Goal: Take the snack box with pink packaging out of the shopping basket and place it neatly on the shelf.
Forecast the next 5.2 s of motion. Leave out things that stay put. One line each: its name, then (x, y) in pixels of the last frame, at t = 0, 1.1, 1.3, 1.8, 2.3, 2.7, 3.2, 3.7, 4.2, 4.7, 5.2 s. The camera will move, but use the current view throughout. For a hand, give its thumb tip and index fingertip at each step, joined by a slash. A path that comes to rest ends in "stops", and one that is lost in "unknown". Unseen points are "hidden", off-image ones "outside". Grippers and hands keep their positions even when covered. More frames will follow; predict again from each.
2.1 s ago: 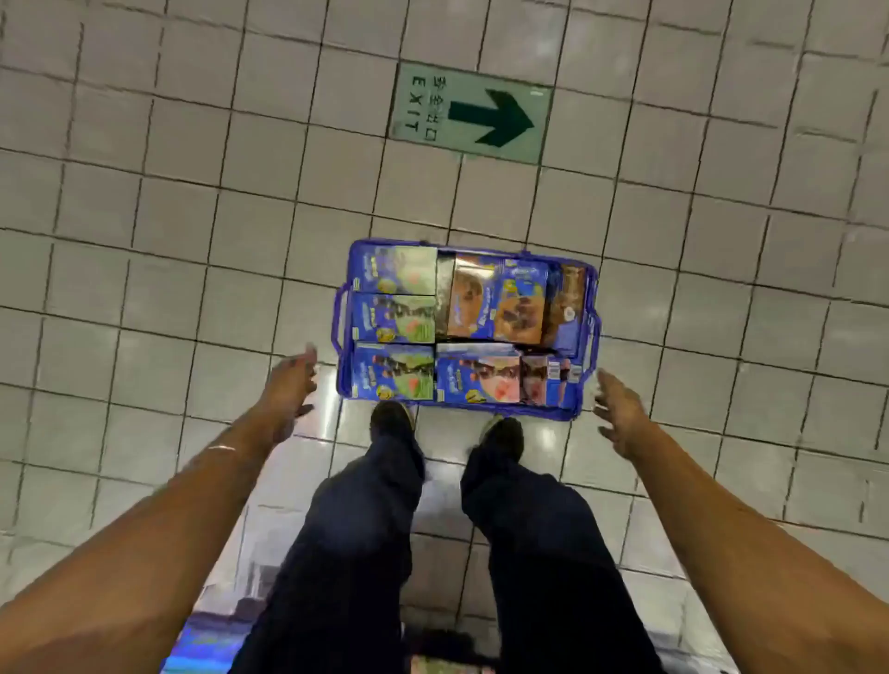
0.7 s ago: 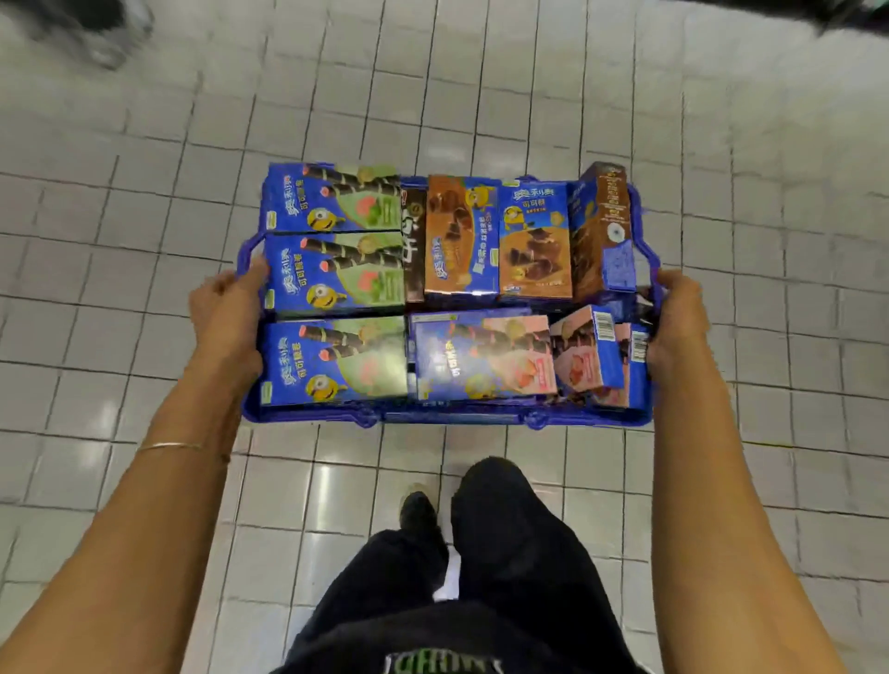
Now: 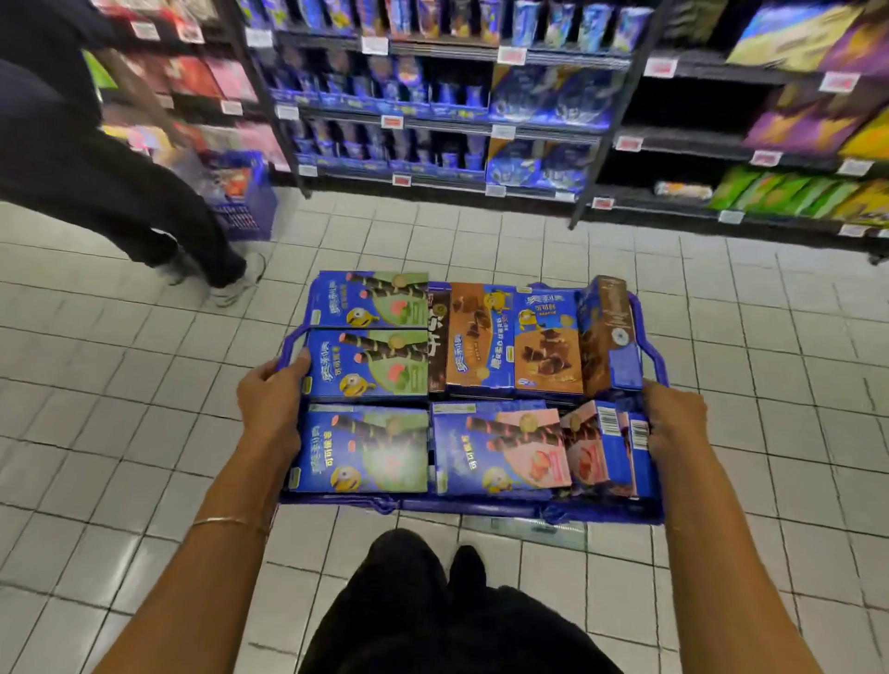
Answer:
blue shopping basket: (472, 400) (449, 162) (452, 185) (456, 206) stops
pink strawberry wafer box: (500, 449) (500, 449) (500, 449) (500, 449) (500, 449) (458, 204) (452, 181) (438, 183) (435, 185) (423, 170) (432, 187)
pink strawberry wafer box: hidden hidden hidden hidden hidden hidden hidden hidden (459, 213) (464, 195) (447, 180)
left hand: (311, 353)/(307, 368) (380, 145)/(370, 154) (393, 168)/(383, 176) (402, 189)/(396, 195) (404, 186)/(400, 195) (430, 176)/(427, 171) (442, 175)/(451, 185) (436, 180)/(439, 181) (424, 176)/(435, 178) (409, 160)/(425, 161) (428, 171)/(443, 180)
right hand: (629, 392)/(635, 398) (521, 156)/(519, 152) (515, 180)/(512, 178) (510, 201)/(509, 201) (510, 193)/(507, 199) (455, 212)/(457, 190) (443, 181)/(457, 173) (464, 198)/(466, 196) (454, 217)/(457, 209) (466, 186)/(468, 186) (458, 174)/(455, 177)

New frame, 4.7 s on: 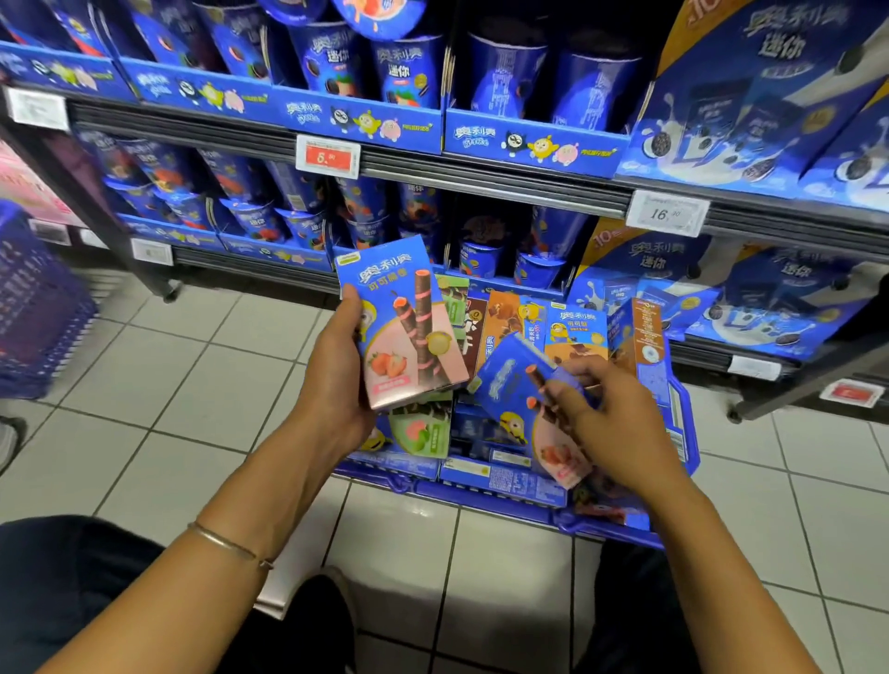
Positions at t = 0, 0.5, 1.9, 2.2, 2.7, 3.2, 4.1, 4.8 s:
pink strawberry wafer box: (403, 322) (432, 385) hidden hidden hidden hidden hidden hidden
pink strawberry wafer box: (539, 410) (488, 361) (433, 349) (431, 340) (405, 351) hidden hidden hidden
pink strawberry wafer box: hidden hidden (521, 417) (536, 371) (461, 350) (463, 352) (470, 352) (346, 316)
pink strawberry wafer box: (627, 453) (627, 453) (627, 453) (627, 453) (627, 453) (627, 413) (629, 321) (405, 295)
left hand: (354, 285)/(413, 293) (422, 326)/(470, 356) (405, 311)/(452, 328) (403, 305)/(446, 322) (400, 302)/(461, 337) (447, 330)/(444, 339) (459, 316)/(447, 329) (338, 266)/(396, 302)
right hand: (551, 380)/(555, 376) (527, 344)/(514, 346) (518, 431)/(528, 401) (558, 359)/(571, 347) (497, 344)/(489, 347) (526, 354)/(542, 386) (683, 305)/(683, 288) (435, 320)/(421, 291)

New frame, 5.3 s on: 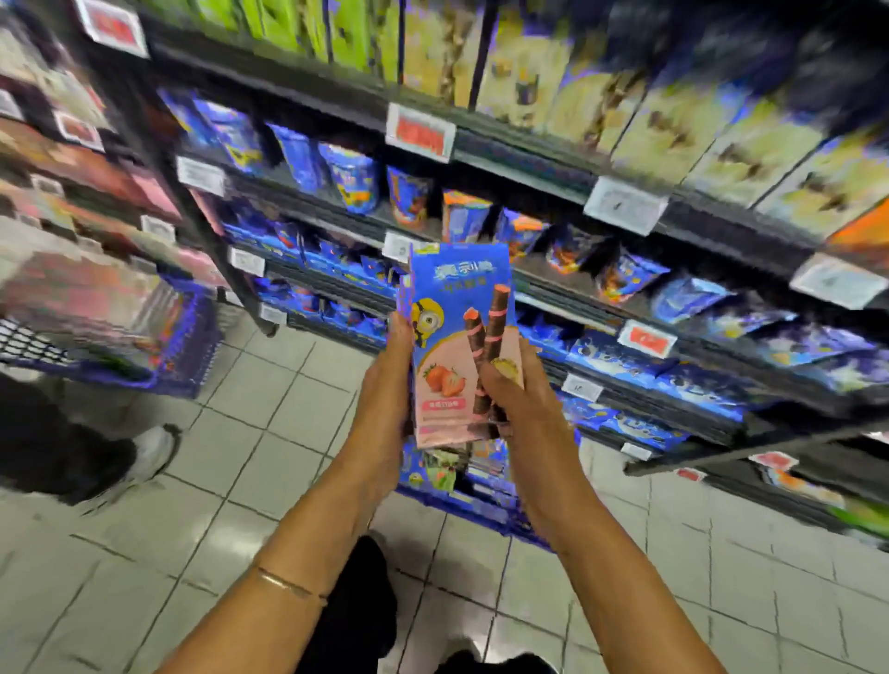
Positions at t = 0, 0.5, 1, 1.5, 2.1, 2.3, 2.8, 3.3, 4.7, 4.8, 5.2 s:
pink strawberry wafer box: (357, 356) (154, 93) hidden hidden hidden hidden hidden hidden outside hidden hidden
pink strawberry wafer box: (464, 342) hidden hidden hidden outside outside hidden hidden hidden hidden hidden

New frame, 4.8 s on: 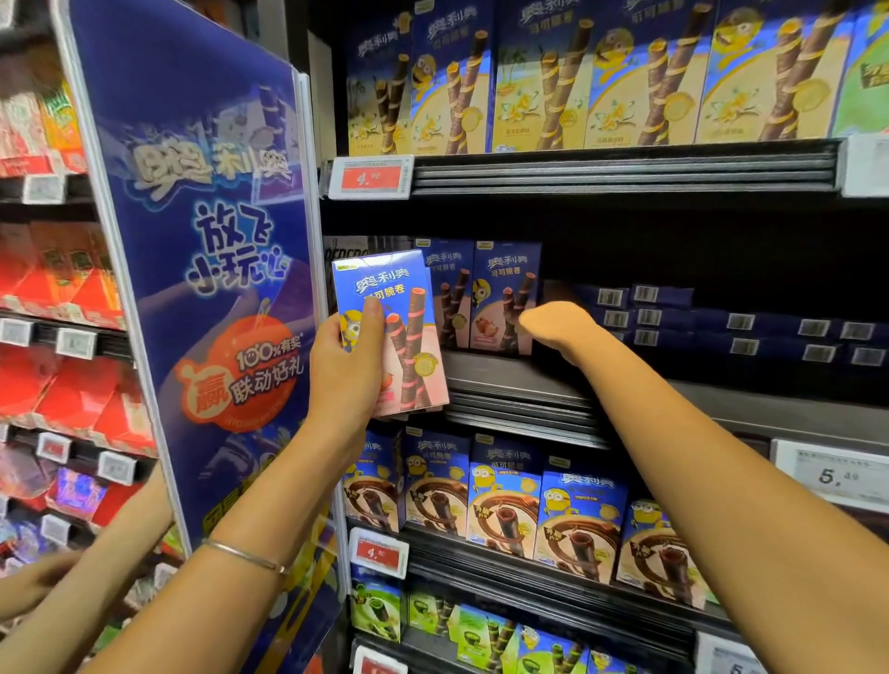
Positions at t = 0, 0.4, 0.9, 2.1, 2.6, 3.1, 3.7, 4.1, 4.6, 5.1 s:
pink strawberry wafer box: hidden (435, 312) (424, 313) (533, 303) (688, 316) (646, 309) (640, 308) (642, 308) (694, 318) hidden
pink strawberry wafer box: (392, 333) (447, 306) (611, 301) (583, 300) (583, 300) (583, 300) (583, 300) (583, 300) (583, 300) hidden
left hand: (373, 292)/(384, 322) (402, 265)/(429, 287) (396, 293)/(395, 292) (501, 278)/(504, 270) (560, 322)/(575, 216) (550, 321)/(583, 222) (546, 323)/(579, 226) (554, 321)/(580, 220) (620, 339)/(556, 291) outside
right hand: (524, 316)/(530, 326) (449, 332)/(471, 317) (608, 330)/(621, 328) (532, 334)/(548, 310) (684, 357)/(699, 361) (673, 346)/(669, 351) (646, 345)/(651, 335) (654, 337)/(667, 328) (765, 340)/(765, 309) outside

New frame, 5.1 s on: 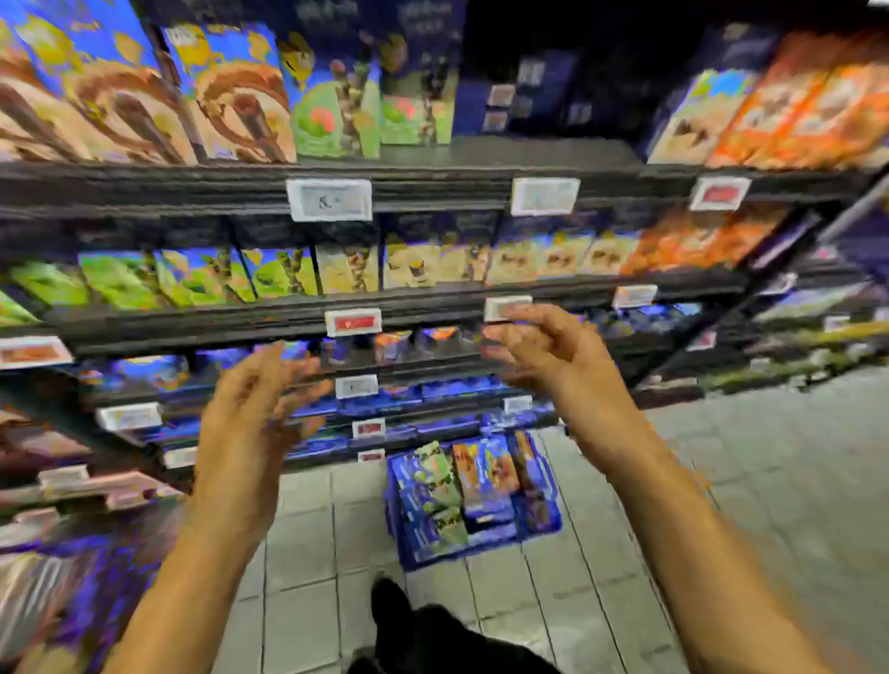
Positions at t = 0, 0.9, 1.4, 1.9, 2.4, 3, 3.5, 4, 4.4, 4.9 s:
pink strawberry wafer box: (536, 511) (541, 506) (543, 519) (504, 525) (483, 527) (482, 524) (485, 533) hidden hidden hidden
pink strawberry wafer box: hidden (508, 536) (508, 536) (508, 536) (484, 537) (522, 499) (493, 512) stops
pink strawberry wafer box: hidden hidden hidden hidden (545, 542) (545, 542) (545, 542) (539, 523) (535, 509) (534, 514)
left hand: (274, 364)/(286, 348) (467, 489)/(488, 498) (486, 502)/(502, 515) (491, 502)/(499, 502) (469, 500)/(469, 499) (450, 497)/(467, 492) (479, 500)/(492, 499) (481, 502)/(490, 515) (483, 496)/(498, 509) (478, 495)/(495, 501)
right hand: (506, 340)/(503, 319) (539, 498)/(552, 497) (538, 495)/(547, 489) (508, 515)/(512, 510) (491, 544)/(486, 526) (534, 487)/(530, 494) (503, 496)/(494, 500) (510, 503)/(500, 493) (532, 514)/(537, 499) (526, 505)/(533, 493)

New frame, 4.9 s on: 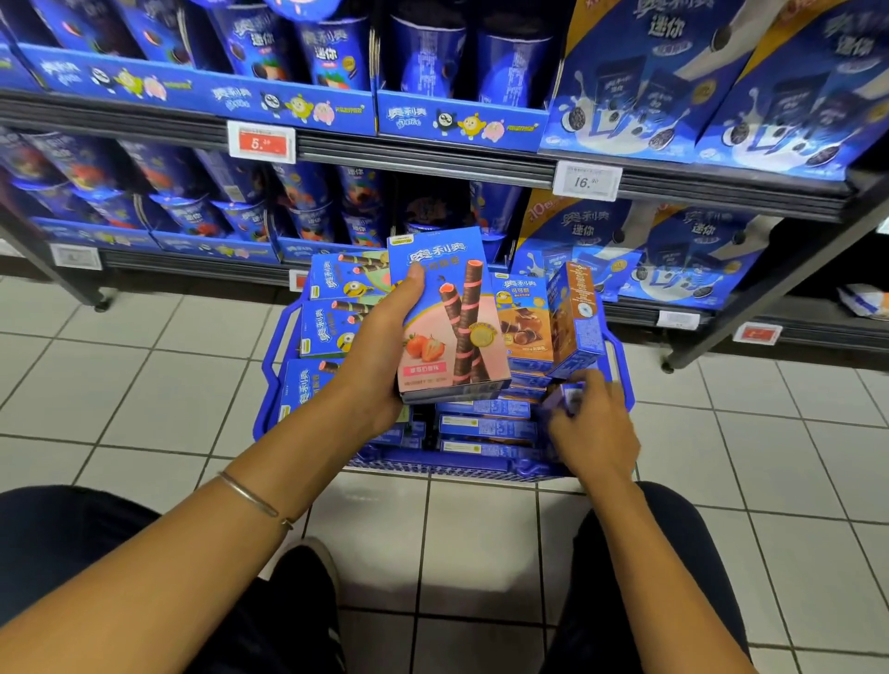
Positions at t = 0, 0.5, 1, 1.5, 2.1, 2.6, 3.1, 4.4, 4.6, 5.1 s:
pink strawberry wafer box: (567, 403) (524, 275) (450, 299) (438, 290) (432, 298) (436, 309) (423, 309) hidden hidden hidden
pink strawberry wafer box: hidden hidden hidden hidden (463, 401) (463, 409) (469, 407) (403, 236) (366, 186) hidden
left hand: (422, 269)/(462, 290) (415, 269)/(447, 294) (373, 250)/(443, 283) (430, 271)/(441, 291) (431, 268)/(455, 284) (434, 276)/(459, 293) (424, 273)/(451, 291) (334, 215)/(388, 259) (265, 142)/(340, 222) unknown
right hand: (554, 397)/(577, 379) (562, 322)/(588, 307) (470, 341)/(485, 322) (515, 325)/(495, 326) (476, 425)/(489, 403) (485, 431)/(491, 399) (503, 414)/(495, 394) (417, 246)/(418, 236) (378, 187)/(379, 185) unknown

